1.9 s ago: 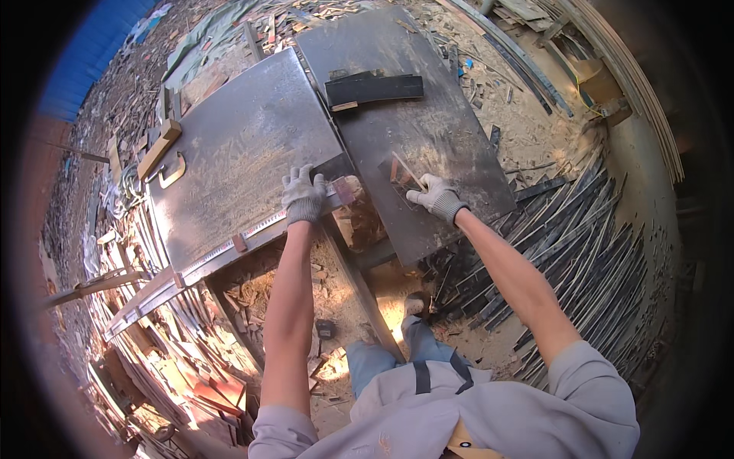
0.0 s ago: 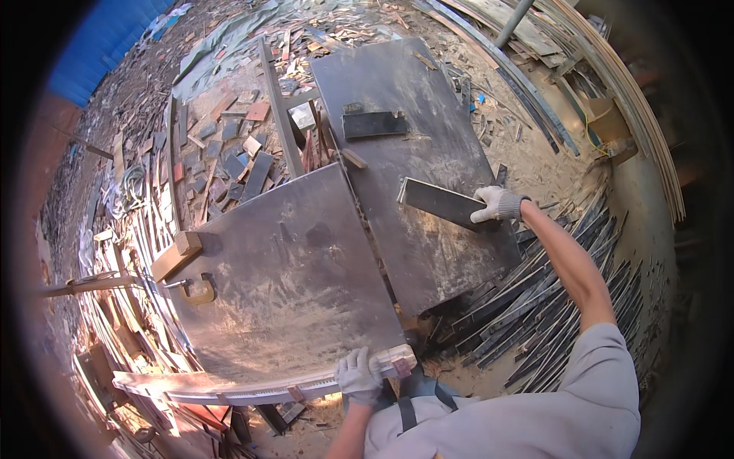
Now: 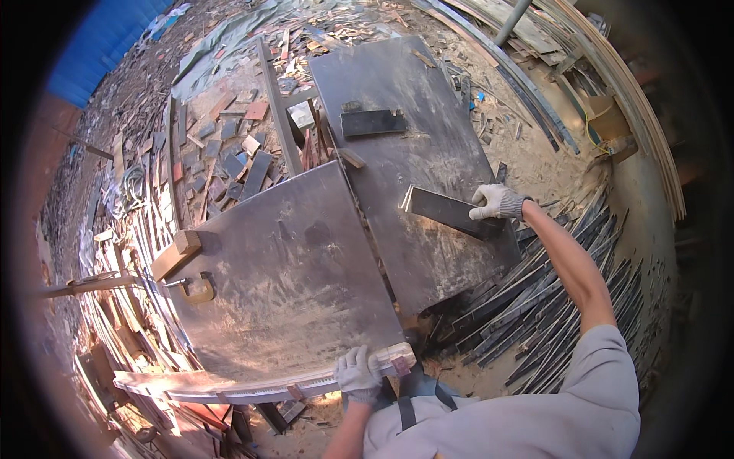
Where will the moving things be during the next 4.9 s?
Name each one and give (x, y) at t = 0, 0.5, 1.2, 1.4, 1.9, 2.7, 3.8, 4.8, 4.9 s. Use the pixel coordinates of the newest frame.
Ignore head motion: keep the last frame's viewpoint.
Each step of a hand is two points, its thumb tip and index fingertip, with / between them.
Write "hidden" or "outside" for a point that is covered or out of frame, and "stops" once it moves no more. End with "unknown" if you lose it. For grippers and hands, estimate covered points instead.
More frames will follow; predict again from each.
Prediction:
sliding metal saw table with ruler fence: (284, 279) (285, 276) (294, 294) (293, 295) (295, 306) (287, 296) (298, 301) (292, 297) (292, 298)
stack of dark plywood boards: (452, 211) (464, 230) (464, 230) (464, 230) (464, 230) (464, 230) (468, 236) (403, 309) (402, 307)
short dark plywood board: (372, 123) (381, 125) (399, 325) (397, 322) (394, 317) (380, 308) hidden hidden hidden
left hand: (374, 357)/(364, 348) (375, 354)/(365, 346) (386, 341)/(372, 323) (383, 339)/(369, 321) (375, 329)/(365, 316) (367, 321)/(359, 303) (375, 338)/(369, 334) (371, 333)/(365, 317) (371, 331)/(365, 315)
right hand: (473, 221)/(479, 203) (407, 139)/(411, 126) (415, 310)/(413, 306) (421, 315)/(415, 296) (425, 312)/(414, 292) (484, 293)/(483, 260) (490, 274)/(509, 233) (445, 313)/(431, 287) (444, 312)/(431, 285)

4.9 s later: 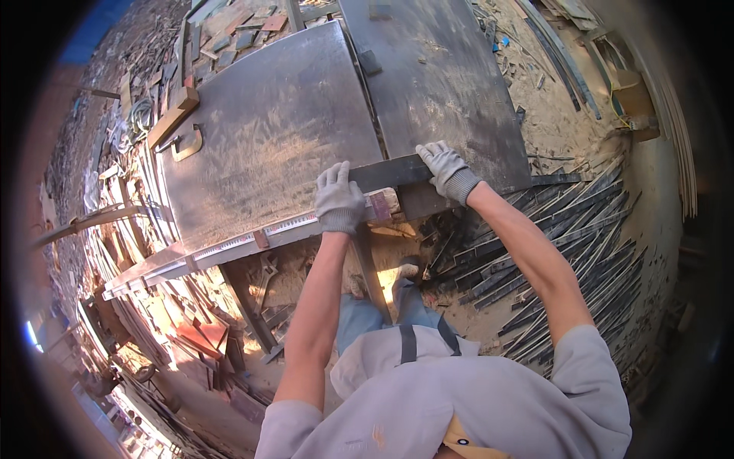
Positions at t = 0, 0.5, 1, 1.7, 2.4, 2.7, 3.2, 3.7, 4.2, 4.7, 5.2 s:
sliding metal saw table with ruler fence: (273, 138) (273, 138) (270, 139) (268, 139) (277, 141) (293, 122) (293, 122) (293, 122) (266, 185) (281, 160) (280, 204)
stack of dark plywood boards: (390, 173) (384, 168) (380, 164) (401, 144) (434, 80) (477, 198) (614, 352) hidden hidden hidden hidden
left hand: (351, 182)/(346, 164) (348, 176)/(344, 158) (344, 172)/(342, 157) (344, 158)/(337, 144) (367, 203)/(353, 183) (436, 201)/(439, 197) (458, 303)/(447, 279) (382, 335)/(369, 321) (350, 412)/(354, 410) (404, 422)/(404, 420) (357, 416)/(359, 411)
right hand: (433, 179)/(420, 147) (426, 169)/(412, 140) (423, 170)/(411, 139) (420, 162)/(421, 130) (457, 90)/(433, 89) (504, 220)/(480, 191) (600, 342)/(590, 339) (591, 312)/(586, 310) (346, 263)/(342, 227) (317, 214)/(333, 197) (326, 269)/(338, 248)

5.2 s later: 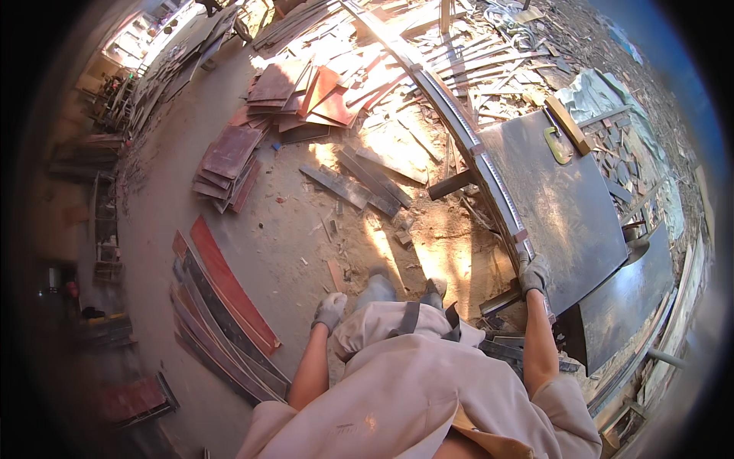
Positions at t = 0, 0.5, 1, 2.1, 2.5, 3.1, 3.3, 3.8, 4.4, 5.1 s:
sliding metal saw table with ruler fence: (553, 207) (540, 218) stops
bunch of long dark plywood strips: hidden hidden hidden (534, 355) (525, 351) (537, 366) (535, 361) (540, 336) (551, 390) (555, 384)
left hand: (344, 297)/(341, 296) (314, 293)/(315, 296) (287, 255)/(290, 260) (543, 327)/(549, 310) (535, 315)/(538, 303) (527, 308)/(534, 300) (522, 305)/(530, 296) (519, 297)/(530, 290) (542, 341)/(555, 324) (514, 381)/(509, 382)
right hand: (525, 252)/(535, 258) (505, 271)/(524, 272) (501, 269)/(516, 271) (477, 345)/(475, 357) (481, 321)/(480, 343) (484, 340)/(481, 346) (487, 338)/(484, 344) (481, 317)/(481, 337) (534, 395)/(530, 387) (532, 381)/(522, 378)

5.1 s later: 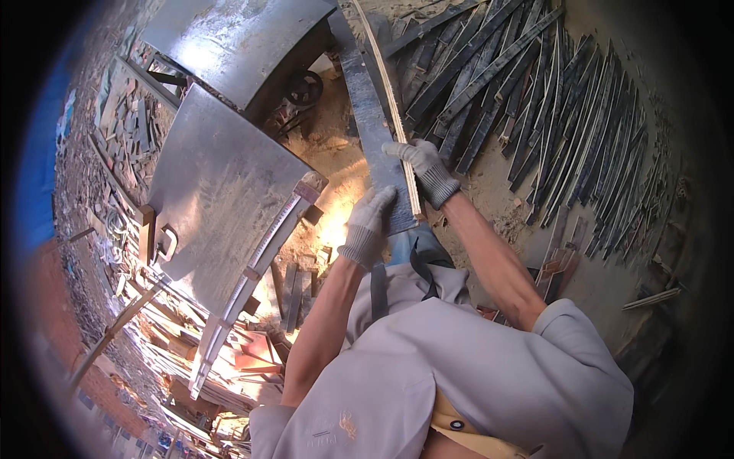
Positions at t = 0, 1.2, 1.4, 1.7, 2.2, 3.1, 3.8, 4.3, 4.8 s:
bunch of long dark plywood strips: (373, 103) (339, 188) (353, 142) (322, 88) (221, 150) (203, 180) (191, 225) (239, 238) (305, 184)
left hand: (389, 189)/(395, 188) (348, 397)/(318, 362) (337, 381)/(313, 350) (314, 358)/(298, 331) (268, 352)/(254, 327) (243, 346)/(264, 341) (234, 366)/(241, 362) (219, 337)/(227, 336) (220, 267)/(231, 274)
right hand: (383, 146)/(388, 149) (384, 145)/(348, 170) (383, 119)/(348, 137) (334, 108)/(309, 127) (248, 119)/(255, 124) (223, 120)/(256, 126) (254, 184)/(229, 148) (286, 80)/(262, 82) (398, 56)/(374, 48)

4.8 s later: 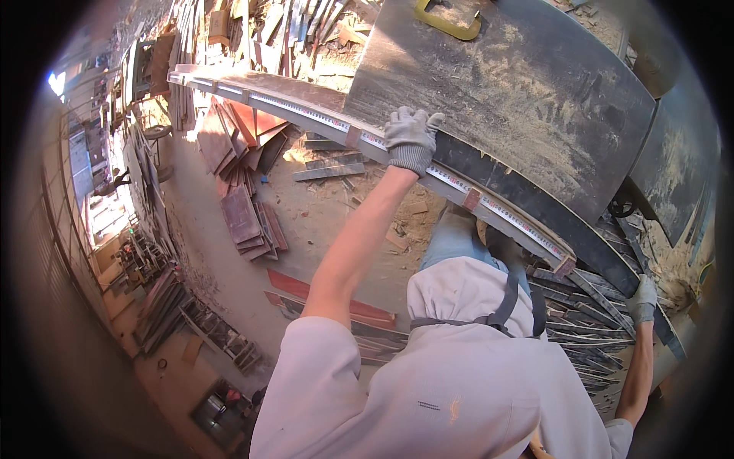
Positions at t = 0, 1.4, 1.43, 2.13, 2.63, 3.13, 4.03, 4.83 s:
sliding metal saw table with ruler fence: (505, 98) (509, 98) (510, 96) (529, 78) (534, 70) (535, 65) (535, 57) (536, 46)
bunch of long dark plywood strips: (545, 212) (580, 211) (582, 210) (564, 182) (569, 160) (583, 150) (598, 152) (655, 218)
left hand: (442, 116)/(424, 124) (488, 170)/(487, 154) (489, 169)/(489, 152) (478, 144)/(484, 131) (473, 134)/(479, 121) (475, 131)/(480, 119) (476, 124)/(479, 113) (480, 111)/(481, 99)
right hand: (632, 295)/(640, 276) (620, 287)/(636, 268) (621, 286)/(637, 267) (617, 265)/(625, 253) (619, 259)/(627, 246) (622, 257)/(631, 243) stops

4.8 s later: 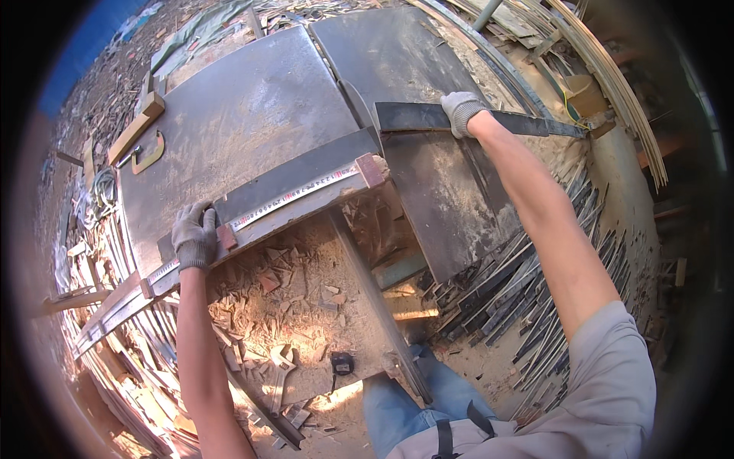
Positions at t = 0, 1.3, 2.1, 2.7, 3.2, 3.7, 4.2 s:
sliding metal saw table with ruler fence: (241, 143) (266, 177) (262, 184) stops
bunch of long dark plywood strips: (470, 119) (462, 133) (373, 195) (403, 172) (403, 172) (395, 179) (380, 196)
medium-length dark plywood strips: (281, 184) (316, 240) (291, 241) (276, 262) (311, 259) (318, 265) (297, 229)
left hand: (209, 210)/(206, 204) (230, 263)/(226, 245) (157, 212)/(165, 220) (165, 302)/(162, 303) (166, 314)/(158, 305) (169, 314)/(162, 305) (172, 217)/(160, 209)
right hand: (462, 129)/(452, 114) (462, 76)/(450, 62) (364, 150)/(338, 119) (338, 194)/(343, 196) (328, 238)/(339, 217) (423, 128)/(404, 89) (431, 112)/(418, 108)

